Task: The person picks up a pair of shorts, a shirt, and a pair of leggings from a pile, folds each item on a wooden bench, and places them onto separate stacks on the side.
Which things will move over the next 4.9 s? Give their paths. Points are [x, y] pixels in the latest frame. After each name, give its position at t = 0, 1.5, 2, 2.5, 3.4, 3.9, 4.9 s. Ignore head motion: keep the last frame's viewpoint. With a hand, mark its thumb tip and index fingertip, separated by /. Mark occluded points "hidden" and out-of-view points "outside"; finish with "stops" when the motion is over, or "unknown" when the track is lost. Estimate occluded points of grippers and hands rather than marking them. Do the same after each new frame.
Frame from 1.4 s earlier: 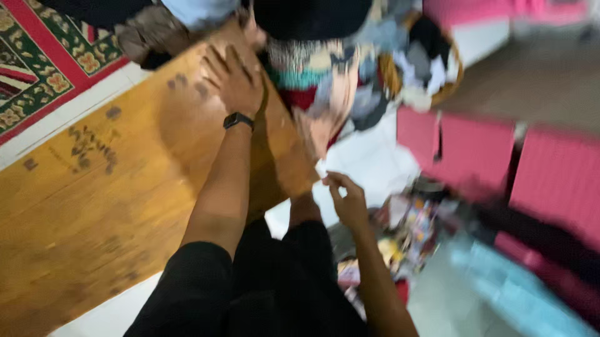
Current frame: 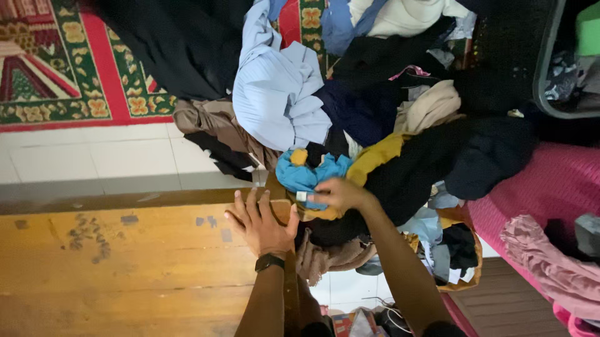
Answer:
black leggings: [408, 178] [349, 271] outside outside hidden hidden hidden
left hand: [293, 206]/[267, 192] [265, 185]/[245, 156] outside unknown
right hand: [317, 192]/[324, 195] outside/[344, 300] outside unknown

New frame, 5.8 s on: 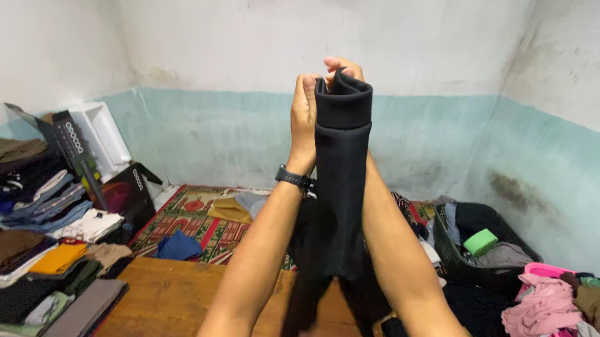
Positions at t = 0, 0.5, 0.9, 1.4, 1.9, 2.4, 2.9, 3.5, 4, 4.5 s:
black leggings: [340, 197] [324, 199] [312, 181] [298, 186] [312, 199] [307, 199] [242, 289] [215, 310] [221, 315] [220, 312]
left hand: [303, 82]/[317, 88] [282, 75]/[274, 85] [306, 107]/[301, 90] [295, 116]/[288, 102] [300, 135]/[289, 118] [261, 147]/[249, 136] [184, 280]/[179, 276] [152, 307]/[134, 300] [206, 305]/[209, 295] [194, 304]/[196, 300]
right hand: [327, 79]/[336, 77] [331, 123]/[342, 81] [331, 118]/[336, 99] [345, 166]/[329, 161] [341, 179]/[346, 169] [345, 177]/[354, 168] [259, 279]/[263, 268] [313, 332]/[318, 321] [310, 329]/[315, 319] [320, 323]/[324, 314]

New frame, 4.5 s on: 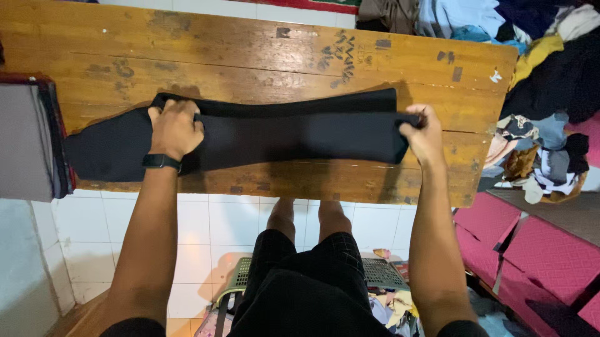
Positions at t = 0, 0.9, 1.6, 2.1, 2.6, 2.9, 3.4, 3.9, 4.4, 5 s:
black leggings: [248, 136] [250, 125] [254, 129] [221, 139] [272, 148] [238, 151] [233, 134] [239, 135] [246, 140] [250, 146]
left hand: [198, 127]/[196, 118] [258, 147]/[223, 112] [253, 144]/[223, 111] [268, 145]/[260, 120] [355, 160]/[337, 127] [291, 150]/[272, 129] [233, 147]/[213, 127] [272, 163]/[254, 118] [293, 171]/[294, 131] [310, 188]/[300, 160]
right hand: [398, 129]/[405, 115] [386, 131]/[398, 132] [393, 119]/[394, 117] [362, 138]/[374, 126] [411, 174]/[420, 157] [287, 188]/[292, 166] [298, 155]/[300, 137] [306, 146]/[310, 118] [337, 149]/[342, 145] [271, 153]/[282, 127]

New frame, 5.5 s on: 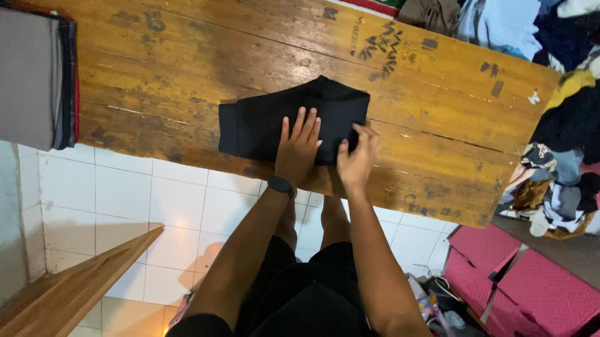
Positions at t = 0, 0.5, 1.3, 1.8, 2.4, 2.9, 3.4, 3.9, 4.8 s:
black leggings: [292, 122] [291, 130] [253, 134] [251, 138] [263, 140] [273, 183] [103, 264] outside outside
left hand: [319, 141]/[316, 119] [314, 142]/[302, 119] [227, 135]/[217, 127] [245, 153]/[230, 125] [256, 180]/[246, 181] [273, 194]/[264, 184] [168, 289]/[129, 278] outside unknown
right hand: [346, 143]/[356, 128] [321, 159]/[335, 146] [267, 150]/[263, 124] [253, 149]/[240, 119] [260, 155]/[254, 119] [277, 184]/[280, 153] [127, 242]/[94, 236] outside unknown

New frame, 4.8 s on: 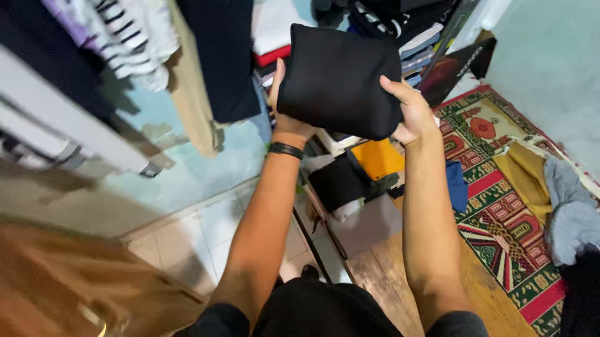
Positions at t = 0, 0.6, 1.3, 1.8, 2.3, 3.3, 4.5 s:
black leggings: [339, 82] outside outside outside outside hidden hidden
left hand: [284, 73]/[316, 68] outside outside outside outside [465, 191]/[478, 184] outside
right hand: [385, 77]/[366, 75] outside outside outside outside [456, 309]/[459, 306] outside

